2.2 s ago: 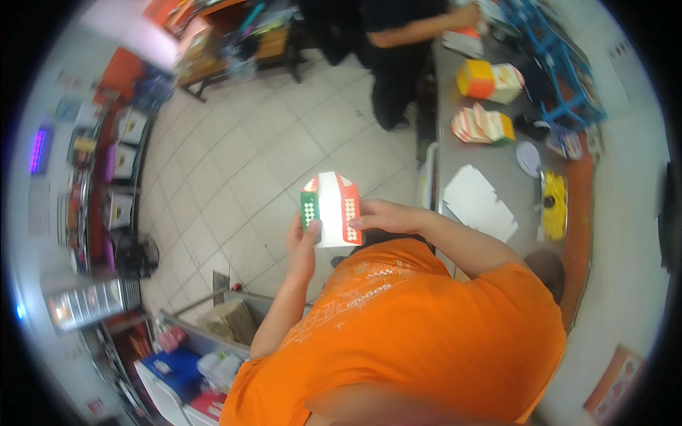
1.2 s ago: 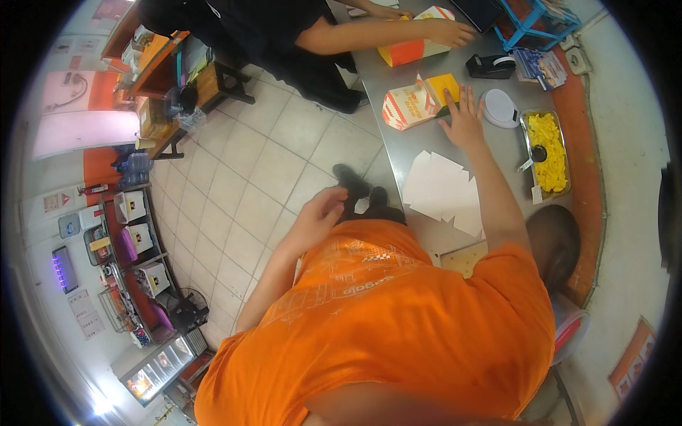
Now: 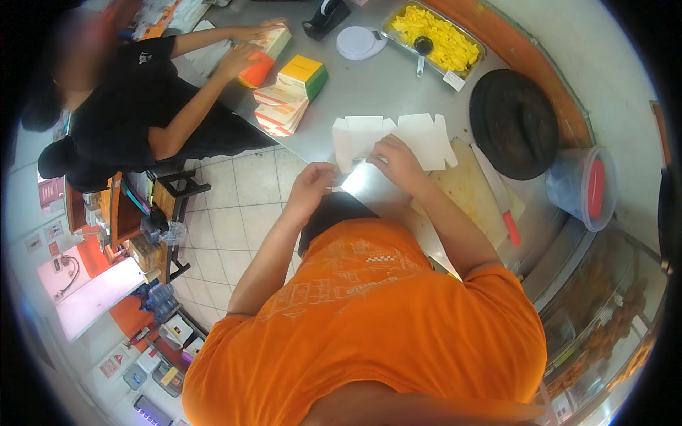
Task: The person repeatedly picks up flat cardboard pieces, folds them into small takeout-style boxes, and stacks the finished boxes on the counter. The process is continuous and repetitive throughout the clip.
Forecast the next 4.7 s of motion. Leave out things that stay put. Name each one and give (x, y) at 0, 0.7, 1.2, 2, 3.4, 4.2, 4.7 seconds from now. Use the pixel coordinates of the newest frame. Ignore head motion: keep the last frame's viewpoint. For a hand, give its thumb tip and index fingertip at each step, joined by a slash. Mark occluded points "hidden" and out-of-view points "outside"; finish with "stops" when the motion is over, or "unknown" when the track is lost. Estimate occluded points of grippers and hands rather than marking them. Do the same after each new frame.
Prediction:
printed cardboard takeout box: (392, 142) (390, 165) (380, 137) (377, 181) (285, 182) (322, 158) (321, 153)
left hand: (330, 174)/(332, 168) (333, 156)/(332, 150) (317, 145)/(318, 127) (329, 168)/(322, 156) (298, 183)/(291, 165) (272, 144)/(267, 139) (302, 166)/(299, 158)
right hand: (372, 161)/(378, 155) (366, 155)/(366, 153) (355, 175)/(353, 165) (357, 151)/(357, 147) (306, 182)/(302, 169) (358, 106)/(364, 90) (319, 152)/(324, 134)

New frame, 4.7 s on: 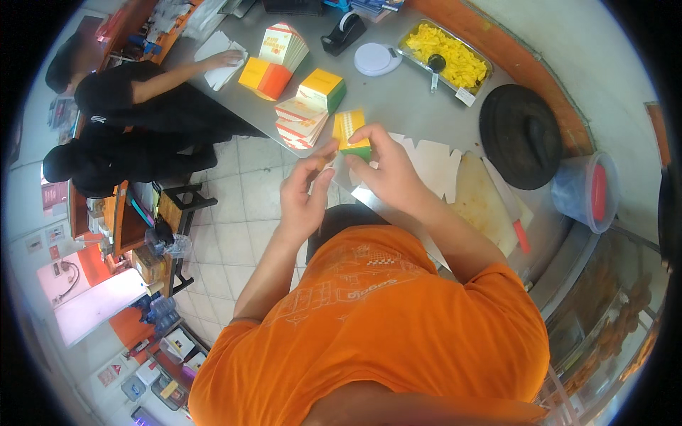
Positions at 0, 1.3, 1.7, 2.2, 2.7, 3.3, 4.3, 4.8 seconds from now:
printed cardboard takeout box: (350, 160) (341, 166) (361, 163) (369, 153) (359, 152) (320, 161) (313, 161) (300, 178)
left hand: (331, 172)/(328, 164) (315, 184)/(314, 173) (327, 167)/(329, 159) (331, 149)/(336, 138) (330, 151)/(333, 140) (286, 173)/(287, 165) (282, 187)/(283, 181) (267, 184)/(247, 177)
right hand: (349, 158)/(355, 141) (330, 176)/(325, 167) (346, 167)/(343, 153) (357, 146)/(358, 137) (343, 149)/(343, 142) (299, 168)/(296, 163) (287, 176)/(284, 166) (349, 169)/(333, 161)

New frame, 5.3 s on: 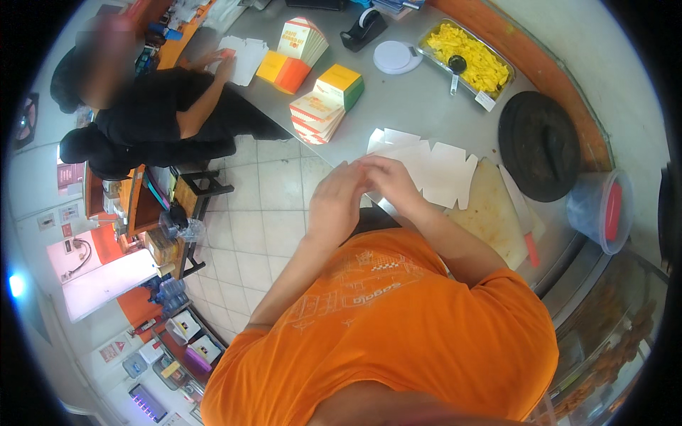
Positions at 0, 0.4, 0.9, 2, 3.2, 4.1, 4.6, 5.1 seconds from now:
printed cardboard takeout box: (364, 185) (383, 174) (374, 162) (334, 164) (326, 134) (315, 165) (306, 182) (305, 180)
left hand: (359, 189)/(360, 177) (362, 201)/(366, 192) (316, 174)/(318, 167) (315, 167)/(309, 162) (327, 165)/(321, 160) (326, 160)/(324, 149) (332, 176)/(320, 159) (332, 170)/(336, 161)
right hand: (365, 169)/(357, 165) (377, 159)/(373, 169) (334, 182)/(332, 162) (352, 185)/(353, 165) (360, 149)/(361, 146) (344, 156)/(340, 153) (342, 172)/(341, 168) (343, 164)/(345, 160)

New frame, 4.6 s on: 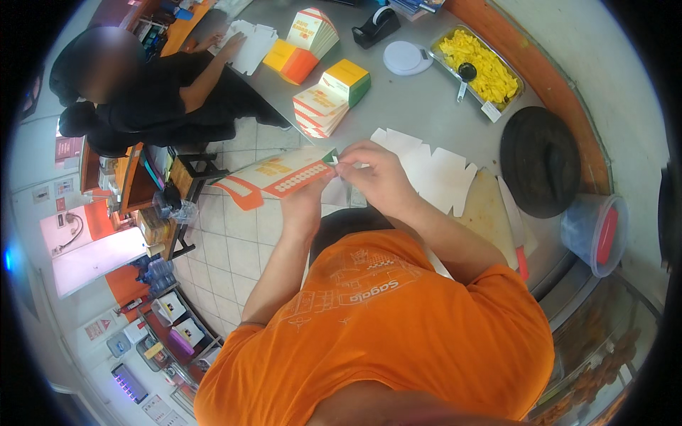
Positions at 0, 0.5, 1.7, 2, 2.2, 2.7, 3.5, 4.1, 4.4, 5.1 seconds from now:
printed cardboard takeout box: (304, 177) (303, 174) (335, 204) (340, 203) (339, 208) (354, 175) (337, 178) (334, 153) (320, 137) (321, 156)
left hand: (330, 172)/(320, 154) (331, 167)/(335, 158) (310, 175)/(319, 173) (316, 177)/(327, 176) (327, 181)/(337, 177) (328, 183)/(332, 172) (312, 167)/(313, 155) (306, 158)/(310, 149) (299, 158)/(291, 145) (305, 164)/(298, 147)
right hand: (341, 170)/(340, 166) (343, 162)/(345, 158) (353, 167)/(349, 163) (366, 168)/(362, 169) (359, 179)/(354, 169) (352, 157)/(351, 150) (334, 164)/(331, 153) (321, 155)/(318, 143) (319, 149)/(301, 140) (321, 170)/(308, 162)

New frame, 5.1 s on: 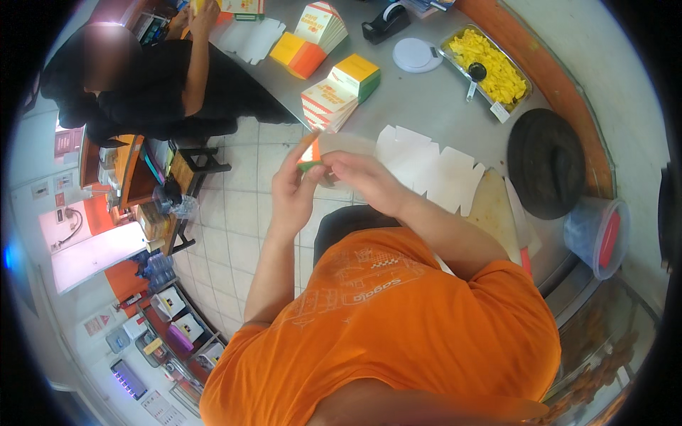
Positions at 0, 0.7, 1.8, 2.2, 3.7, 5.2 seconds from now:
printed cardboard takeout box: (334, 153) (334, 180) (325, 171) (317, 179) (334, 128) (335, 96)
left hand: (316, 161)/(310, 144) (300, 161)/(299, 149) (312, 152)/(308, 146) (307, 160)/(302, 154) (318, 157)/(327, 141) (312, 179)/(308, 163)
right hand: (334, 168)/(320, 159) (356, 146)/(348, 146) (337, 172)/(331, 167) (335, 176)/(331, 171) (351, 129)/(358, 107) (355, 103)/(344, 80)

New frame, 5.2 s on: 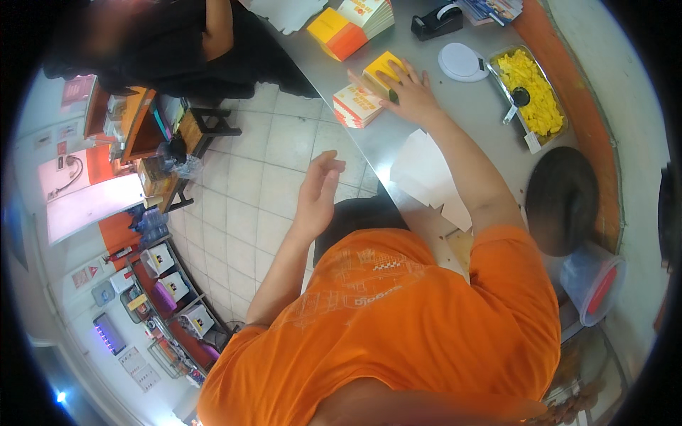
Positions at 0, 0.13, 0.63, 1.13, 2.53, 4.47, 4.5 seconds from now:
printed cardboard takeout box: (428, 179) (428, 179) (428, 179) (451, 184) (433, 214) (296, 239) (292, 235)
left hand: (334, 173)/(331, 155) (334, 177)/(333, 159) (376, 176)/(376, 166) (414, 158)/(395, 132) (415, 175)/(413, 138) (285, 187)/(262, 166) (277, 189)/(253, 168)
right hand: (389, 97)/(383, 71) (394, 96)/(379, 74) (388, 98)/(368, 82) (407, 211)/(416, 185) (444, 161)/(441, 159) (319, 185)/(316, 178) (310, 191)/(307, 185)

